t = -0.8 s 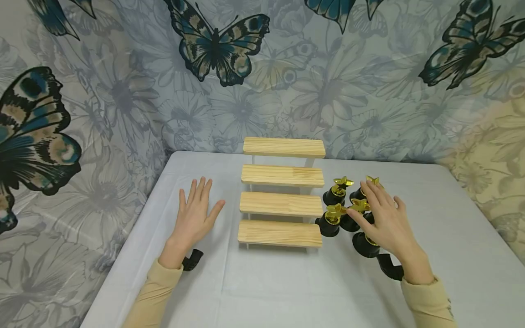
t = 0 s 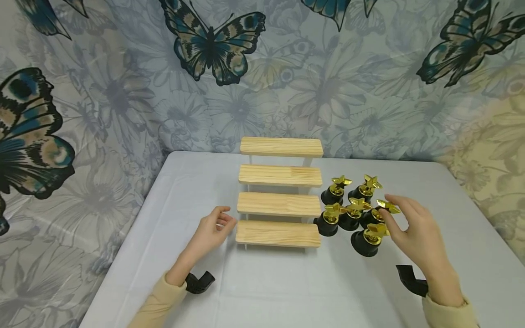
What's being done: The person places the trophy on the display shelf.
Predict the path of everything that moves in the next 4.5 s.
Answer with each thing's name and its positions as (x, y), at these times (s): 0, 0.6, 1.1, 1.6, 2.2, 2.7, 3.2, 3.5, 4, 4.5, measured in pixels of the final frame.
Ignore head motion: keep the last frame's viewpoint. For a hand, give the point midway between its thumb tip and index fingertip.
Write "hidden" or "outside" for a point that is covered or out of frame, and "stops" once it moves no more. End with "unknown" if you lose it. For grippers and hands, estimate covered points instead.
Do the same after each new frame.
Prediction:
gold star trophy with black base: (369, 240) (369, 240) (369, 240) (369, 239) (372, 233) (371, 200) (345, 170) (329, 160) (305, 144) (277, 138)
left hand: (241, 214) (248, 226) stops
right hand: (391, 207) (395, 223) (387, 229) (387, 231) (390, 221) (391, 187) (365, 155) (348, 143) (323, 123) (290, 115)

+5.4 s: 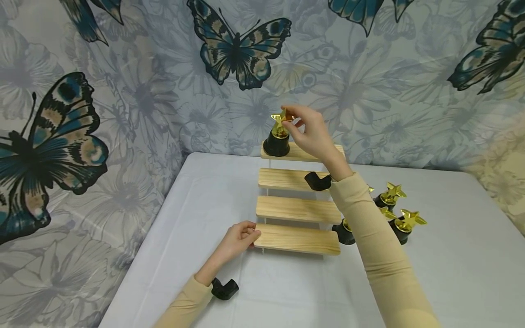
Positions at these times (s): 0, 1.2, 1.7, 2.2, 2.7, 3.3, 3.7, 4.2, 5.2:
gold star trophy with black base: (345, 231) (345, 231) (345, 231) (345, 231) (345, 231) (345, 231) (345, 231) (350, 228) (369, 201)
right hand: (288, 115) (289, 111) (325, 133) (357, 168) (364, 204) (364, 216) (364, 217) (363, 218) (390, 188)

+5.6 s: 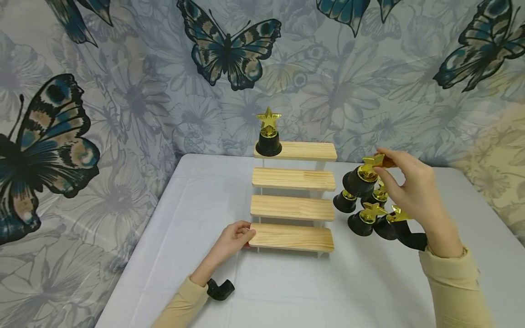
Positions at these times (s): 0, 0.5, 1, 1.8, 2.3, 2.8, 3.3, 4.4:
gold star trophy with black base: (363, 177) (352, 155) (336, 133) (303, 134) (297, 136) stops
right hand: (384, 161) (371, 137) (355, 110) (315, 112) (307, 115) (307, 114) (307, 113) (358, 138)

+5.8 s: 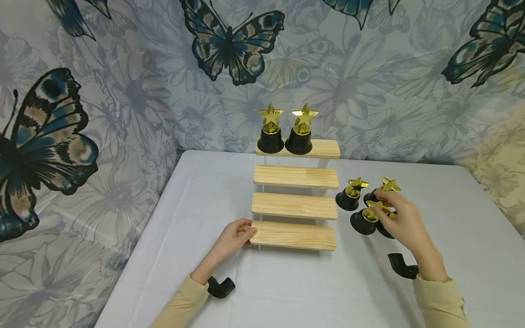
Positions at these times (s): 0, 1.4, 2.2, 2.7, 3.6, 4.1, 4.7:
gold star trophy with black base: (367, 218) (369, 216) (378, 194) (376, 169) (353, 139) (336, 137) (330, 135)
right hand: (381, 203) (387, 204) (398, 179) (398, 149) (374, 115) (354, 113) (344, 113)

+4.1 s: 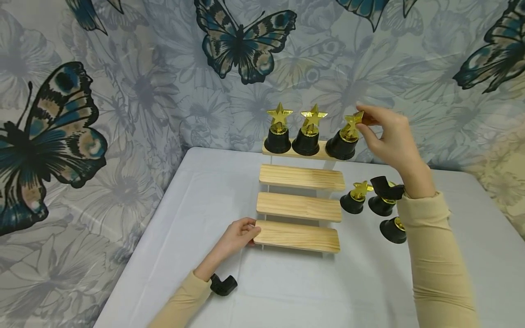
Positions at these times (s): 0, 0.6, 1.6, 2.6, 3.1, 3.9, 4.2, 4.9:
right hand: (365, 115) (355, 115) (354, 111) (373, 141) (370, 171) (371, 184) stops

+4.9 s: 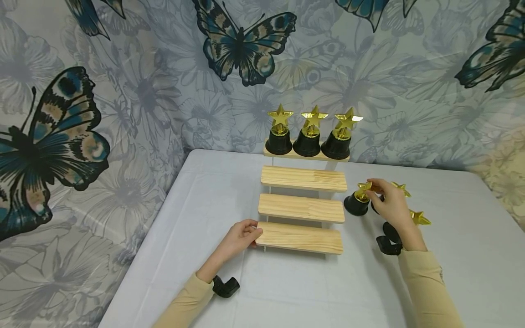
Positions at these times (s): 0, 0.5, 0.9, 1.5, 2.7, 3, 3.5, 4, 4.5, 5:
gold star trophy with black base: (359, 200) (365, 190) (374, 179) (369, 170) (299, 164) (289, 164) (276, 167) stops
right hand: (375, 186) (383, 177) (395, 165) (389, 153) (309, 146) (299, 146) (284, 148) (282, 148) (285, 147) (326, 154)

